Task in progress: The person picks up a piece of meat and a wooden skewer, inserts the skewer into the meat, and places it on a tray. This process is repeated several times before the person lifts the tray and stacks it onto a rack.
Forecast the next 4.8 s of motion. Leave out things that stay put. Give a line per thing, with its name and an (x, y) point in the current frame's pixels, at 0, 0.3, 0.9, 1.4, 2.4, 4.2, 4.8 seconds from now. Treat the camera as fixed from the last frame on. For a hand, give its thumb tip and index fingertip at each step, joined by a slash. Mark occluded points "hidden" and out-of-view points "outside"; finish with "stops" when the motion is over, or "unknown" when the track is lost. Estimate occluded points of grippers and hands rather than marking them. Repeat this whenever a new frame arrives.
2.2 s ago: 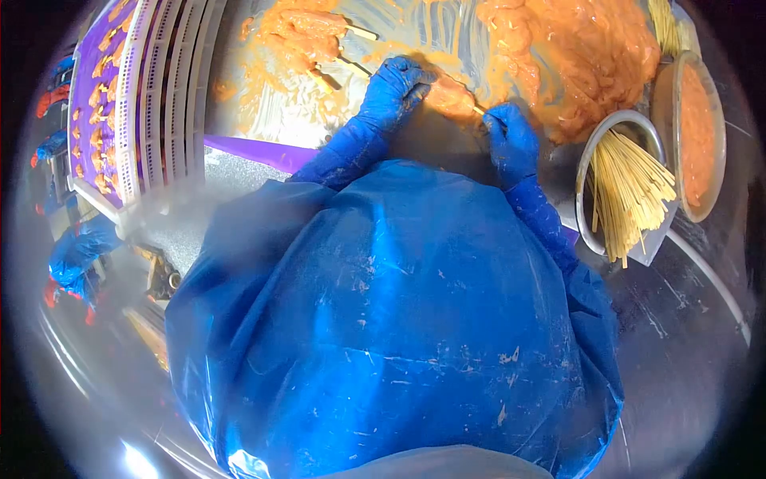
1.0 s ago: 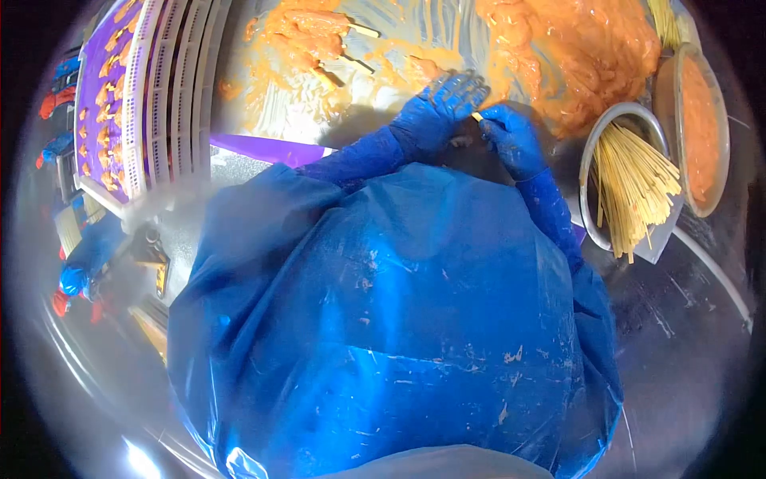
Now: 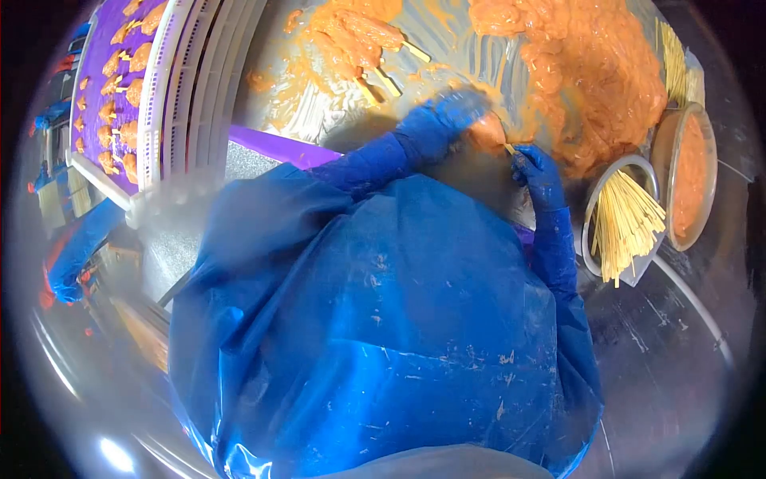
marinated meat on a skewer: (486, 129) (481, 113) (457, 106) (450, 107) outside hidden hidden
bunch of wooden skewers: hidden hidden hidden hidden hidden (623, 153) (557, 145)
left hand: (465, 146)/(490, 115) (451, 120)/(447, 81) (438, 75)/(452, 69) (423, 59)/(443, 54) (366, 61)/(378, 38) (511, 94)/(518, 76) (488, 116)/(503, 106)
right hand: (513, 156)/(510, 151) (519, 163)/(514, 162) (490, 163)/(488, 162) (483, 163)/(481, 163) outside (615, 189)/(613, 178) (544, 168)/(543, 167)

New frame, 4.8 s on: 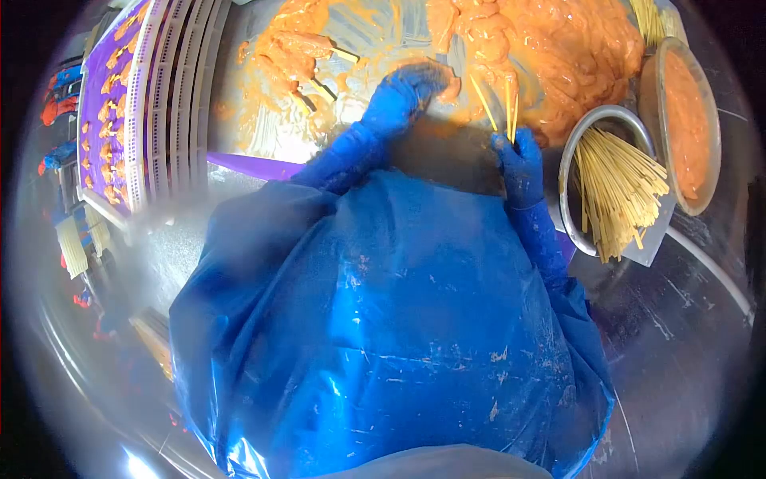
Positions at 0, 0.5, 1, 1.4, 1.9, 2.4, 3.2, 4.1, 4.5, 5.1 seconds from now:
marinated meat piece: (446, 84) (446, 104) (426, 100) (436, 106) (436, 114) (430, 109) (419, 94) (437, 102) stops
bunch of wooden skewers: (510, 110) (503, 134) (491, 133) (456, 108) (456, 121) (464, 154) (469, 141) (496, 127) (493, 123) (487, 113)
left hand: (425, 97)/(438, 83) (436, 104)/(446, 92) (405, 86)/(415, 76) (419, 103)/(428, 92) (422, 106)/(429, 96) (417, 103)/(428, 91) (397, 85)/(411, 73) (433, 104)/(444, 92) (436, 109)/(444, 97) (418, 105)/(426, 90)
right hand: (500, 139)/(500, 139) (501, 156)/(504, 155) (494, 151)/(497, 149) (465, 124)/(476, 125) (469, 139)/(480, 132) (482, 162)/(490, 151) (479, 161)/(485, 151) (492, 153)/(499, 146) (493, 145)/(500, 144) (488, 136)/(492, 135)

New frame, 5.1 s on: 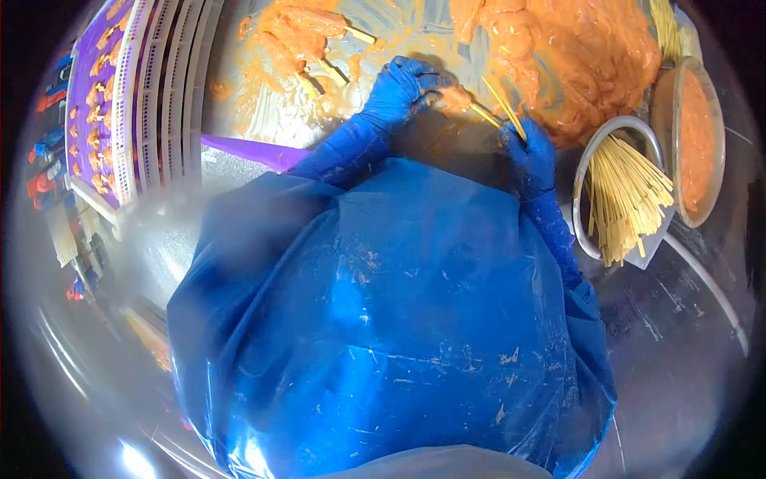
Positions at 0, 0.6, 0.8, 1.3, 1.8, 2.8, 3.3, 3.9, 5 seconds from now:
marinated meat piece: (451, 98) (453, 99) (454, 100) (456, 96) (455, 97) (449, 93) (434, 87) (442, 91) (434, 88)
bunch of wooden skewers: (505, 109) (485, 98) (493, 102) (511, 110) (508, 107) (486, 93) (479, 87) (467, 79) (461, 73)
left hand: (435, 95)/(445, 80) (443, 102)/(449, 85) (437, 96)/(442, 81) (440, 97)/(446, 81) (443, 98)/(449, 81) (436, 90)/(443, 75) (417, 63)/(419, 51) (422, 79)/(432, 69) (408, 70)/(418, 59)
right hand: (505, 133)/(508, 132) (491, 122)/(497, 119) (496, 125)/(501, 122) (510, 138)/(513, 139) (508, 132)/(511, 132) (484, 117)/(491, 116) (478, 111)/(486, 111) (473, 102)/(482, 103) (470, 98)/(480, 96)

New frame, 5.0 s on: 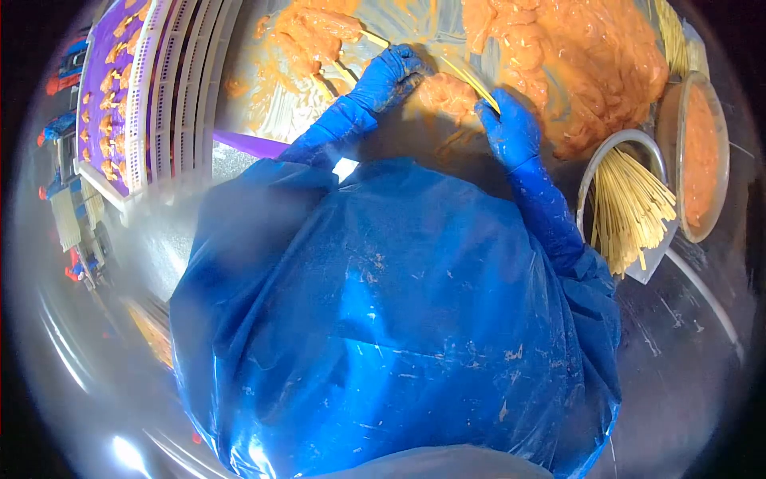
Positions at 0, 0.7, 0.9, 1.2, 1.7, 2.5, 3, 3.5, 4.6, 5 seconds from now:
marinated meat on a skewer: hidden hidden hidden hidden outside (249, 66) (257, 66) stops
marinated meat piece: (445, 96) (472, 111) (455, 94) (447, 57) outside outside hidden hidden hidden hidden
marinated meat piece: hidden hidden hidden hidden hidden hidden (498, 14) (464, 64) (454, 113) (459, 114)
bunch of wooden skewers: (472, 83) (508, 110) (508, 109) (510, 110) (513, 53) (475, 27) (508, 114) (545, 106) (506, 120) (507, 137)
left hand: (421, 78)/(430, 67) (479, 133)/(486, 87) (483, 135)/(493, 96) (487, 134)/(502, 106) outside (272, 93)/(288, 98) (485, 52)/(511, 34) (451, 61)/(466, 51) (441, 115)/(454, 102) (450, 121)/(463, 106)
right hand: (480, 107)/(489, 106) (505, 133)/(506, 138) (503, 133)/(506, 135) (502, 133)/(506, 134) (487, 52)/(479, 59) (468, 17)/(455, 21) (491, 157)/(486, 146) (528, 140)/(522, 133) (517, 153)/(517, 149) (523, 168)/(526, 169)

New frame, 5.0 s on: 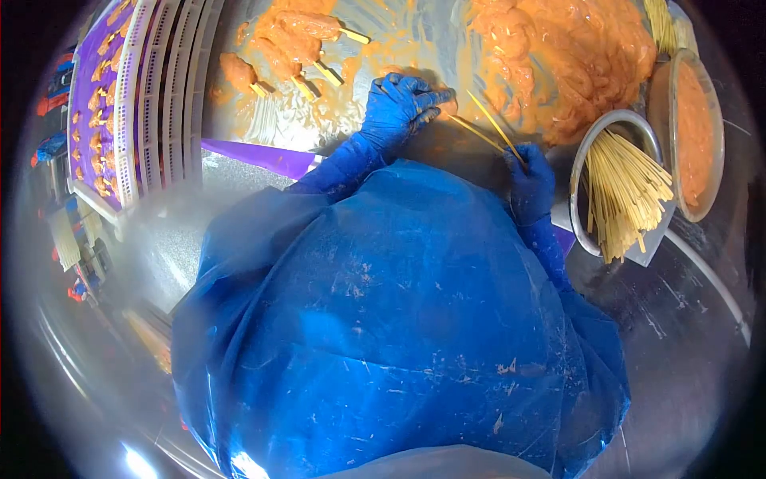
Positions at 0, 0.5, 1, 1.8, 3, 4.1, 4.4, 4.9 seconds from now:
marinated meat piece: (443, 105) (445, 105) (445, 107) (438, 101) (424, 94) (421, 89) (421, 90) (428, 93)
bunch of wooden skewers: (494, 125) (497, 123) (483, 111) (469, 98) (461, 87) (450, 82) (451, 82) (454, 87)
left hand: (434, 112)/(446, 97) (435, 112)/(446, 99) (437, 115)/(447, 99) (432, 108)/(438, 88) (403, 85)/(408, 73) (389, 76)/(392, 58) (392, 80)/(392, 69) (399, 83)/(401, 74)
right hand: (512, 155)/(516, 156) (508, 156)/(511, 155) (496, 143)/(503, 141) (486, 126)/(491, 126) (476, 124)/(477, 122) (466, 116)/(470, 114) (470, 113)/(474, 112) (477, 114)/(481, 114)

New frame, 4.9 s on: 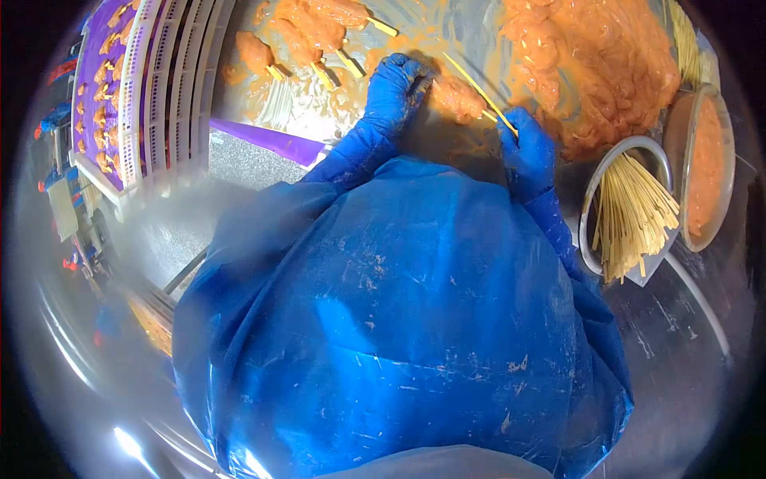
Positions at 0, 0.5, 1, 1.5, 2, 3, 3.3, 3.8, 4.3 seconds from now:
marinated meat on a skewer: (255, 53) (255, 53) (255, 53) hidden hidden (207, 51) hidden (59, 105) hidden
marinated meat piece: (456, 98) (454, 96) (452, 96) (476, 111) (468, 102) outside hidden hidden hidden
bunch of wooden skewers: (481, 93) (480, 87) (474, 80) (488, 79) (500, 83) outside outside hidden hidden
left hand: (424, 81)/(427, 72) (423, 82)/(427, 73) (428, 82)/(434, 71) (472, 126)/(479, 77) (458, 118)/(464, 71) (251, 71)/(271, 70) (62, 154)/(71, 144) (68, 92)/(75, 87) (67, 136)/(70, 118)
right hand: (502, 124)/(505, 124) (497, 122)/(499, 120) (488, 115)/(489, 112) (496, 119)/(495, 120) (503, 126)/(499, 126) (383, 23)/(378, 23) unknown

